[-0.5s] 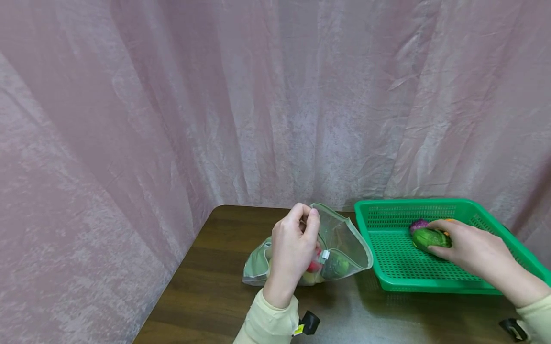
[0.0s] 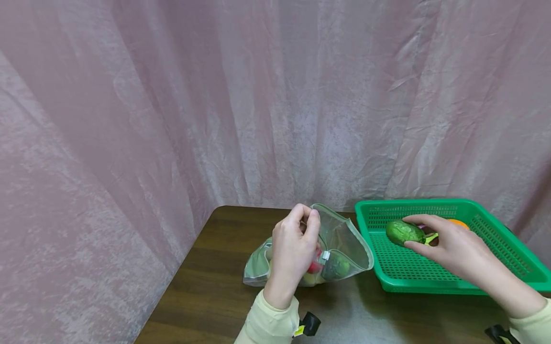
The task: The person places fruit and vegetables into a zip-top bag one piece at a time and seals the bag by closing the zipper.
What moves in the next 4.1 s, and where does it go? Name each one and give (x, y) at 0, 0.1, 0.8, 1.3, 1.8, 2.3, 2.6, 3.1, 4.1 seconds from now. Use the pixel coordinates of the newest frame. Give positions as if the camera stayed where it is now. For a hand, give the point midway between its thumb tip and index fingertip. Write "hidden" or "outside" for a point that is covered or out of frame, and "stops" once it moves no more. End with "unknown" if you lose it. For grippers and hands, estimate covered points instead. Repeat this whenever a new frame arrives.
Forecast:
dark green oval vegetable: (405, 233) (399, 233) (366, 234) (347, 238) (345, 244) (342, 243) (340, 243) (336, 242) (340, 246)
right hand: (399, 233) (394, 232) (362, 233) (343, 240) (337, 243) (337, 244) (336, 245) (340, 244) (441, 236)

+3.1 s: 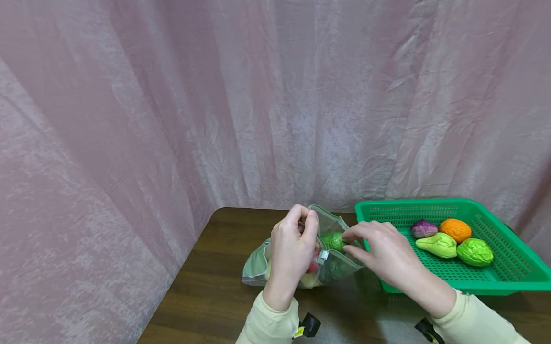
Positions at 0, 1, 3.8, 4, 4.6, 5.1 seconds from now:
light green cabbage: (475, 252) (475, 252) (469, 262) (469, 260) (461, 242) (430, 229)
right hand: (340, 245) (441, 236) (462, 259) (463, 256) (455, 239) (423, 227)

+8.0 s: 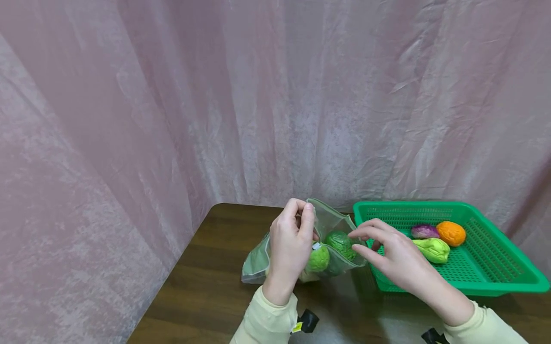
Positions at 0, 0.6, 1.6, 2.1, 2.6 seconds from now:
right hand: (348, 243) (418, 232) unknown

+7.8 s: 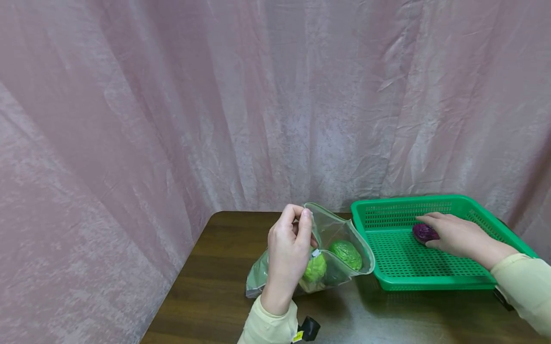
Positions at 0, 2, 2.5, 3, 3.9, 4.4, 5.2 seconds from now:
purple cabbage: (424, 233) hidden hidden hidden (389, 223) (373, 222) (331, 234)

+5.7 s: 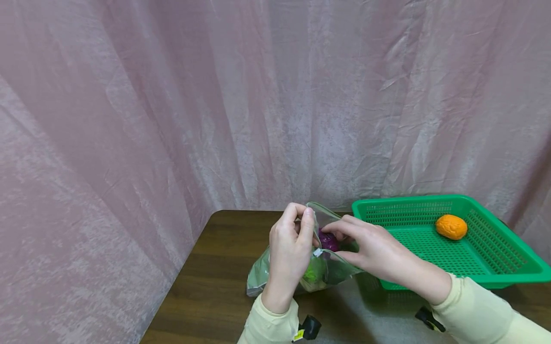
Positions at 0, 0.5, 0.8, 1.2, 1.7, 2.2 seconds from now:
purple cabbage: (328, 243) (322, 260) stops
right hand: (325, 246) (325, 249) (328, 247) (349, 234) (385, 223) (418, 216)

